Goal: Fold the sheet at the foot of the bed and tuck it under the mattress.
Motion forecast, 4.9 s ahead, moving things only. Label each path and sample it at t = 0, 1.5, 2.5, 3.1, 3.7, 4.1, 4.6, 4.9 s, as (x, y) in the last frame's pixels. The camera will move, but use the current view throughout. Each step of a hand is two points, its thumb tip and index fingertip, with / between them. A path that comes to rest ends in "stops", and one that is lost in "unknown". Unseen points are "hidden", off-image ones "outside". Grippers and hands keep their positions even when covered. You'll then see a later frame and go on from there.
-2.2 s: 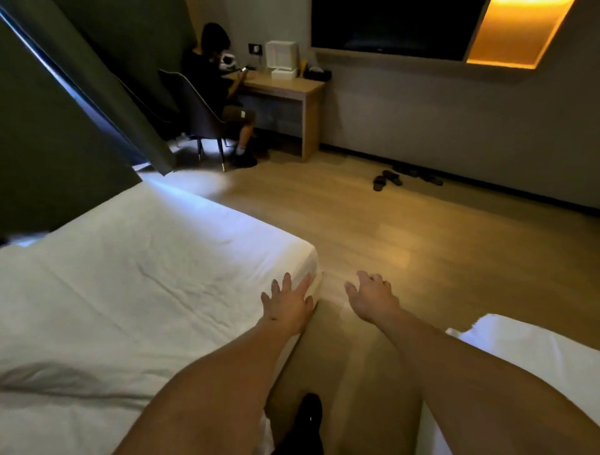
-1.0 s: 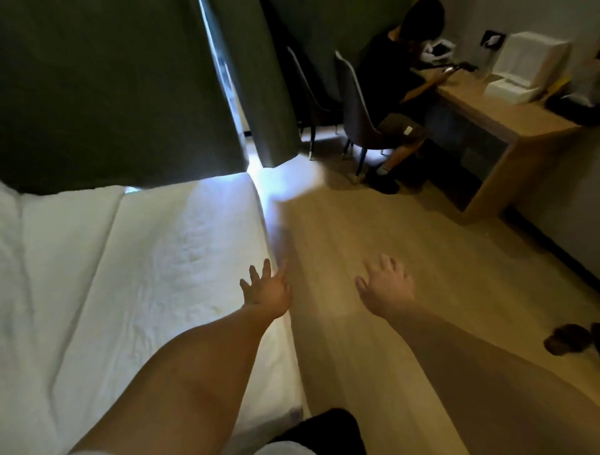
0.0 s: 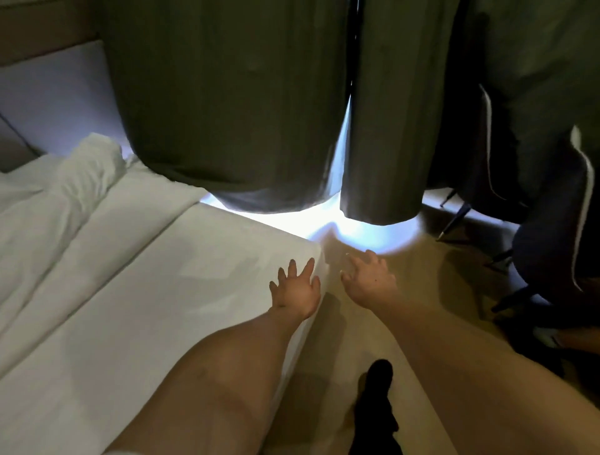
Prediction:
white quilt with dark stripe: (80, 230) (80, 230) (80, 230) (80, 230) (76, 215) (62, 183) (88, 162) (102, 173)
left hand: (317, 276)/(309, 259) (234, 117)/(222, 118) (129, 113)/(118, 118) (108, 138)/(109, 149) (94, 137)/(106, 149) (88, 115)/(62, 108) (155, 105)/(146, 110) (181, 124)/(172, 127)
right hand: (340, 270)/(349, 253) (244, 106)/(236, 105) (128, 100)/(114, 101) (106, 138)/(94, 148) (78, 140)/(73, 147) (79, 111)/(77, 120) (129, 110)/(127, 116) (153, 128)/(153, 135)

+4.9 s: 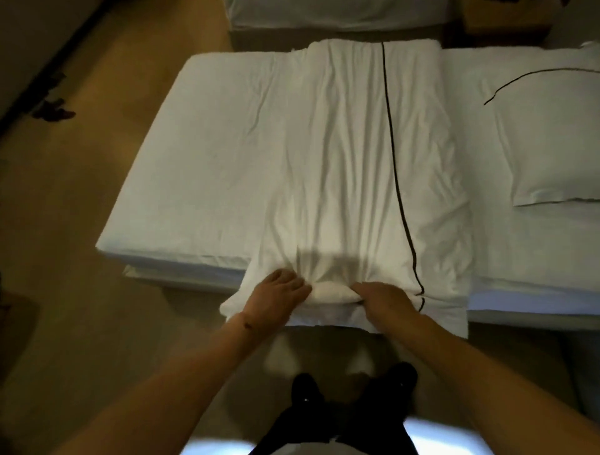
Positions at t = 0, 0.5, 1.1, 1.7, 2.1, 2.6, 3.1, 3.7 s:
white quilt with dark stripe: (361, 183) (366, 223) (394, 256) (434, 268) (397, 254) (387, 260) (387, 260) (326, 225)
left hand: (286, 315)/(302, 298) (338, 350)/(351, 321) (402, 315)/(424, 300) (459, 345)/(468, 325) (417, 346)/(425, 331) (338, 289)/(340, 272) (310, 341)/(305, 324) (275, 274)/(259, 268)
right hand: (361, 299)/(350, 284) (399, 354)/(404, 328) (460, 329)/(467, 314) (514, 381)/(508, 389) (453, 361)/(463, 341) (418, 277)/(430, 258) (378, 344)/(383, 326) (308, 278)/(324, 249)

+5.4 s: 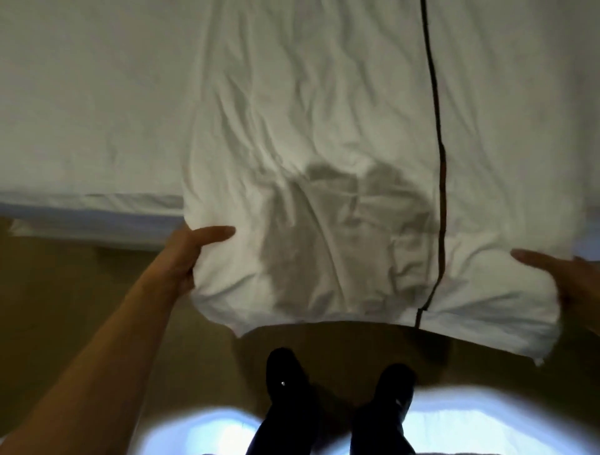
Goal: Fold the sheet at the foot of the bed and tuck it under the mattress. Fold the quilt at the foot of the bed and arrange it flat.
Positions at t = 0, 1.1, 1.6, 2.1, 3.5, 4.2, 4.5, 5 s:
white quilt with dark stripe: (375, 150) (367, 68) outside outside outside outside stops

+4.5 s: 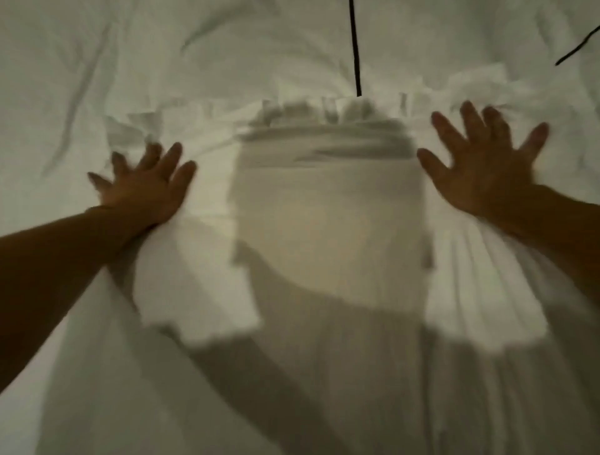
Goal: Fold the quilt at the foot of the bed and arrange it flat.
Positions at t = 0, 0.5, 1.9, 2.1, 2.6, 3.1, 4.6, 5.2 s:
white quilt with dark stripe: (319, 197) (319, 197) (354, 241) (348, 238) hidden hidden hidden hidden
left hand: (193, 168)/(176, 145) (166, 328)/(141, 268) outside outside unknown
right hand: (424, 153)/(443, 117) (521, 226)/(547, 177) outside outside unknown

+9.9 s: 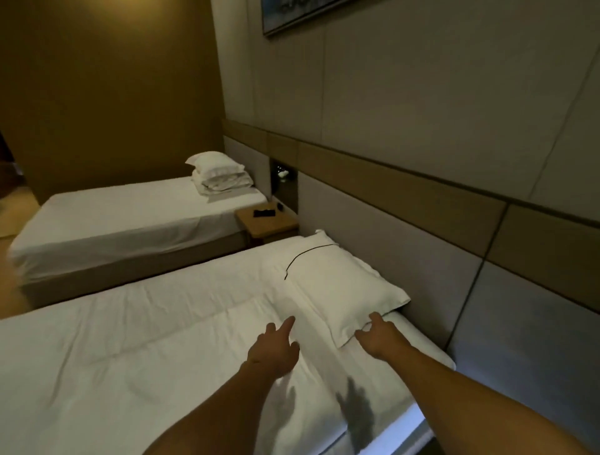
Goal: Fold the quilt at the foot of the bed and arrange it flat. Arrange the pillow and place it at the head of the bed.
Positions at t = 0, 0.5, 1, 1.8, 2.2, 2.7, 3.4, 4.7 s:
white pillow with dark stripe: (339, 286) (339, 286) (339, 286) (335, 291) (336, 294) (361, 310) (328, 287) outside
left hand: (296, 339)/(291, 314) (311, 284)/(307, 266) (315, 272)/(309, 258) (339, 292)/(316, 285) (335, 293)/(317, 286) (349, 282)/(338, 272) (328, 245)/(309, 220) outside
right hand: (353, 331)/(370, 317) (367, 282)/(379, 272) (361, 262)/(365, 254) (345, 289)/(347, 274) (342, 289)/(345, 281) (360, 282)/(365, 282) (344, 220)/(353, 222) outside

